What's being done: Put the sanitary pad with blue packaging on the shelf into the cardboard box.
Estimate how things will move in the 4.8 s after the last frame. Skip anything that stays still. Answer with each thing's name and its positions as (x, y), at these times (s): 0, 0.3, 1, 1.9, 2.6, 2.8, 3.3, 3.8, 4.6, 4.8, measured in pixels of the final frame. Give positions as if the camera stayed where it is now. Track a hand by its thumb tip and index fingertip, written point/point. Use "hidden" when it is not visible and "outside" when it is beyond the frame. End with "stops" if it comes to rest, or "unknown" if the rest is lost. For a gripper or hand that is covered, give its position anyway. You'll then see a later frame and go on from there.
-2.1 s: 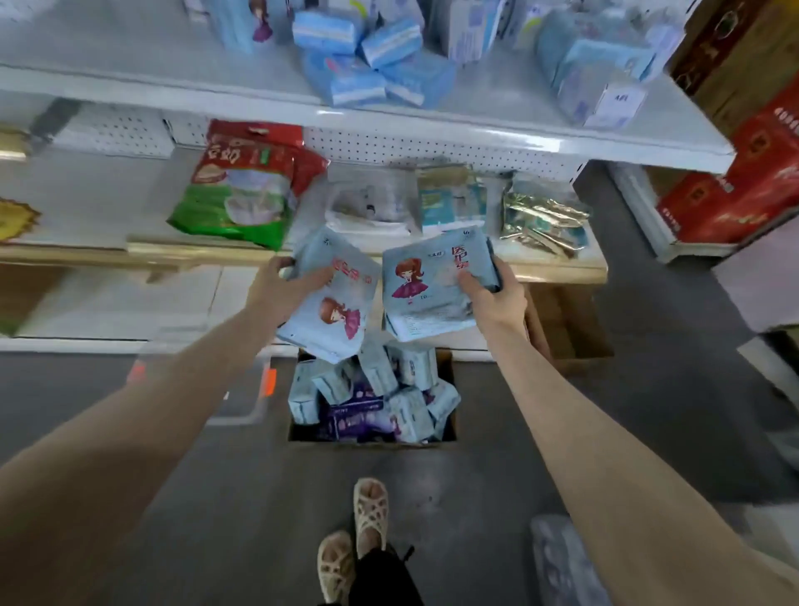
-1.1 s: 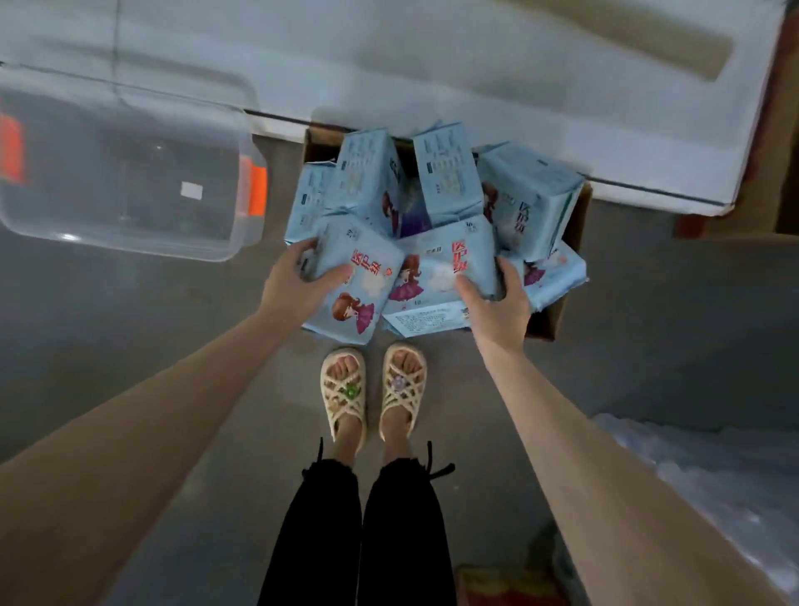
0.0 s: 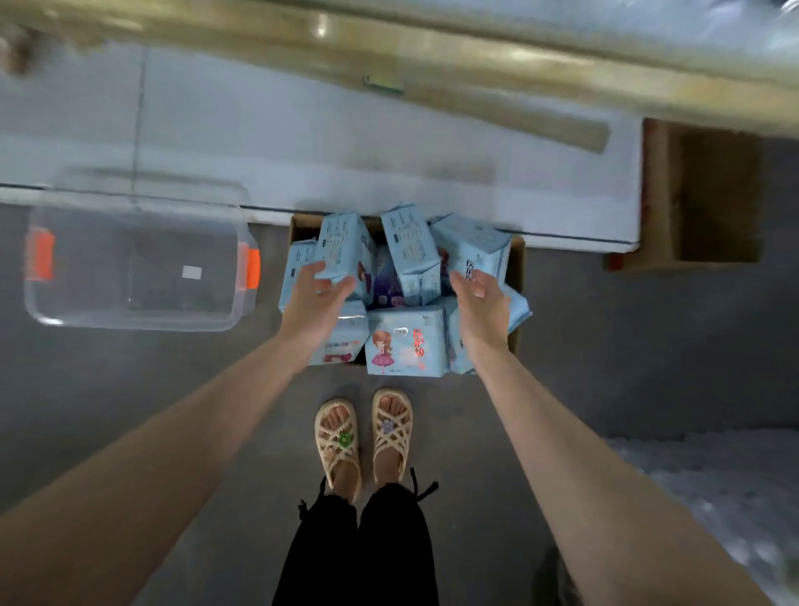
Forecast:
left hand: (353, 268)/(326, 255) (439, 54)/(376, 22) unknown
right hand: (456, 265)/(473, 264) (638, 60)/(632, 79) unknown

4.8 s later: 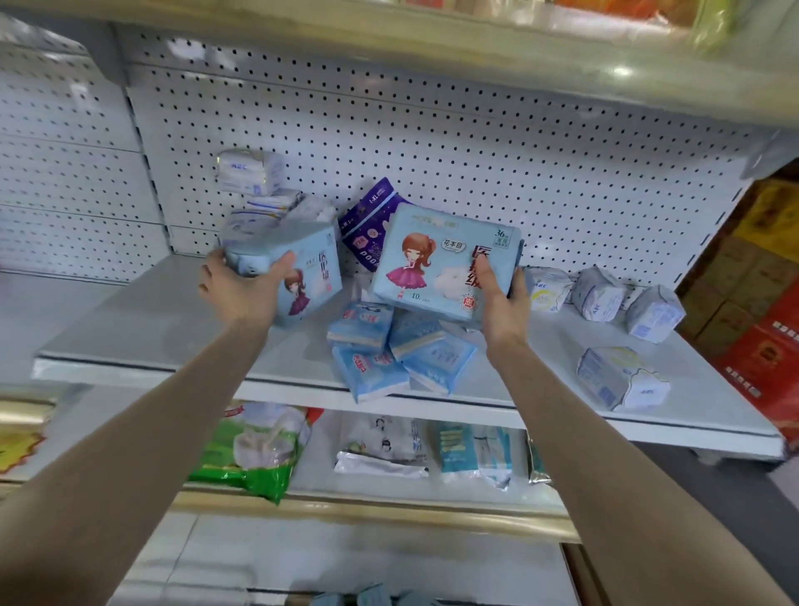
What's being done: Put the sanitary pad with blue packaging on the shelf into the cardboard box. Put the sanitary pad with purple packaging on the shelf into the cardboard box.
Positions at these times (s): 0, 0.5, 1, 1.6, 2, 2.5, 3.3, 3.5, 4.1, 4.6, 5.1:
large light blue sanitary pad pack with cartoon girl: (447, 264) (572, 426) outside outside outside outside outside outside outside hidden hidden
light blue sanitary pad pack with cartoon girl: (292, 269) (319, 405) outside outside outside outside outside outside outside hidden hidden
left hand: (292, 252)/(231, 253) (319, 391)/(229, 378) outside/(302, 599) outside outside outside outside outside outside/(357, 591) (381, 409)/(337, 380) (320, 269)/(288, 256)
right hand: (474, 252)/(488, 256) (587, 379)/(593, 357) (564, 596)/(570, 556) outside outside outside outside outside (438, 583)/(448, 575) (462, 383)/(462, 379) (417, 253)/(423, 261)

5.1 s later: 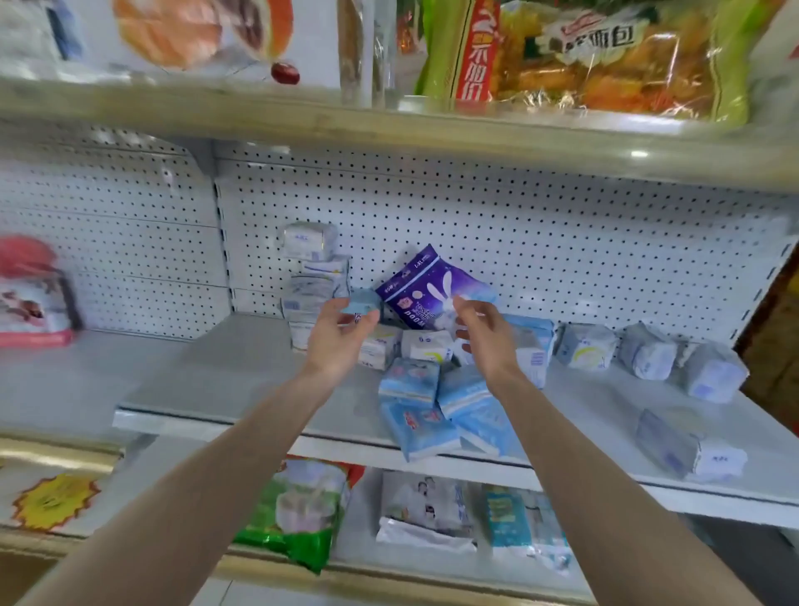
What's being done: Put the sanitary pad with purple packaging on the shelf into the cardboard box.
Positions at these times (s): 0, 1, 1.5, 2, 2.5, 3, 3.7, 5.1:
purple sanitary pad pack with rabbit: (433, 291) (446, 286) (438, 263) (459, 302) (465, 320) (466, 317) (492, 295) (537, 458)
light blue sanitary pad pack with cartoon girl: (362, 305) (362, 305) (362, 305) (366, 304) (371, 303) (375, 305) (384, 276) (381, 484)
left hand: (375, 309)/(349, 299) (418, 270)/(419, 271) (398, 219)/(398, 217) (377, 267)/(376, 269) (382, 301)/(369, 280) (371, 296)/(367, 292) (372, 247)/(368, 248) (378, 433)/(363, 456)
right hand: (454, 298)/(460, 306) (453, 266)/(473, 268) (444, 246)/(491, 246) (465, 269)/(492, 275) (473, 284)/(497, 289) (472, 282)/(497, 287) (494, 258)/(529, 262) (592, 463)/(645, 447)

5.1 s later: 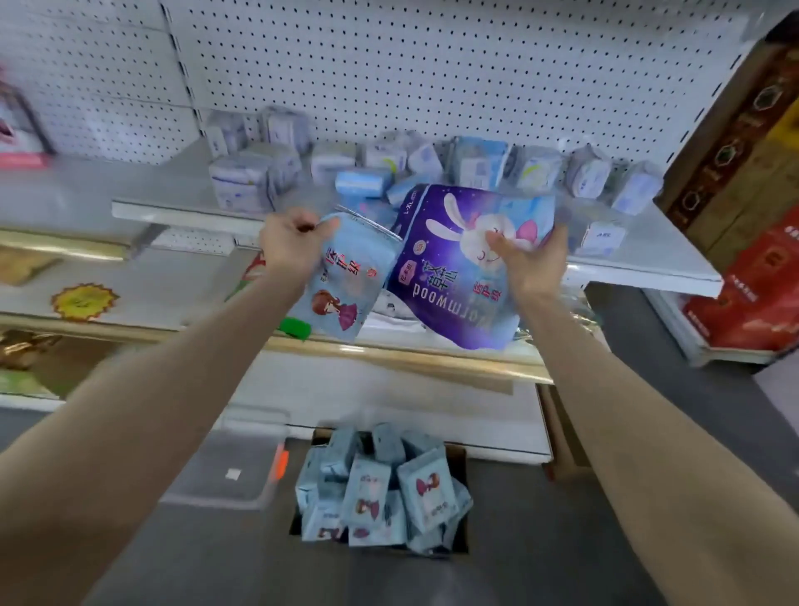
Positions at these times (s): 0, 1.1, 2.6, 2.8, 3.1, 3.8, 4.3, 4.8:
purple sanitary pad pack with rabbit: (468, 264) (453, 470) (494, 469) (488, 478) (475, 473) (456, 471) (454, 471) (467, 472)
light blue sanitary pad pack with cartoon girl: (346, 275) (377, 492) (374, 503) stops
left hand: (336, 220)/(323, 226) (371, 458)/(368, 465) (424, 468)/(407, 458) (432, 469)/(418, 462) (440, 466)/(427, 460) (436, 465)/(426, 462) (434, 460)/(422, 456) (437, 393)/(422, 387)
right hand: (488, 230)/(530, 225) (465, 457)/(485, 459) (503, 473)/(516, 484) (497, 481)/(506, 494) (483, 479)/(491, 489) (473, 467)/(468, 478) (467, 465)/(466, 486) (476, 387)/(481, 394)

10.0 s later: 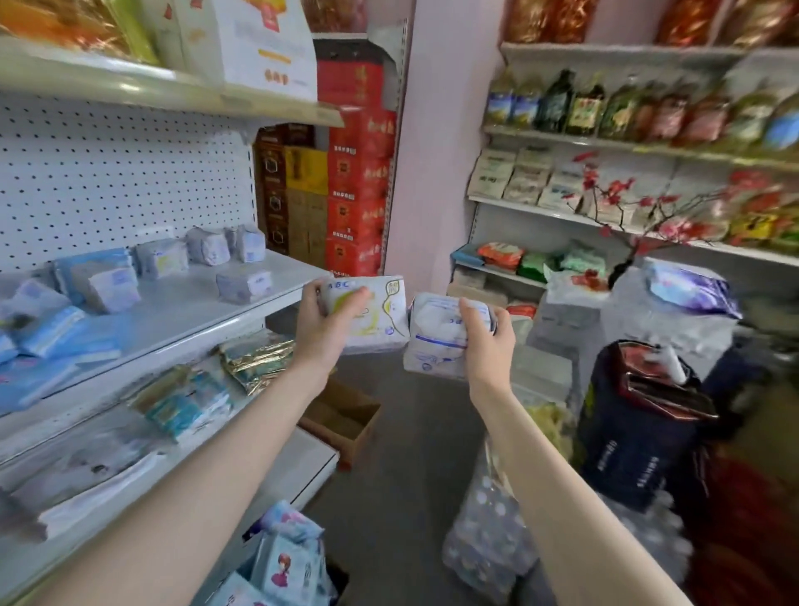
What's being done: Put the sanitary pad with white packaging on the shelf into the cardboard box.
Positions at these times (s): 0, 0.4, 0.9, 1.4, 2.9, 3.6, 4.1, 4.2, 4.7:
white sanitary pad pack with blue stripe: (443, 335) (481, 311) (448, 259) (396, 240) (350, 363) (350, 363) hidden hidden hidden
white and yellow ABC sanitary pad pack: (366, 314) (419, 291) (396, 253) (356, 241) (357, 361) (357, 361) hidden hidden hidden
white and yellow ABC sanitary pad pack: (243, 285) (243, 285) (243, 285) (243, 285) (243, 285) (243, 285) (253, 288) (252, 281) (249, 248)
white and lilac sanitary pad pack: (247, 242) (247, 242) (247, 242) (247, 242) (247, 242) (247, 242) (247, 242) (247, 242) (266, 247)
left hand: (365, 285)/(343, 279) (432, 263)/(411, 256) (408, 221)/(392, 220) (375, 213)/(362, 212) (346, 237)/(337, 244) (286, 226)/(270, 235) (269, 262)/(230, 261) (266, 256)/(228, 257) (255, 228)/(233, 233)
right hand: (462, 297)/(469, 302) (500, 276)/(512, 284) (457, 225)/(463, 229) (407, 211)/(412, 215) (351, 234)/(349, 240) (307, 217)/(302, 221) (284, 228)/(286, 230) (284, 228)/(287, 230) (273, 222)/(281, 216)

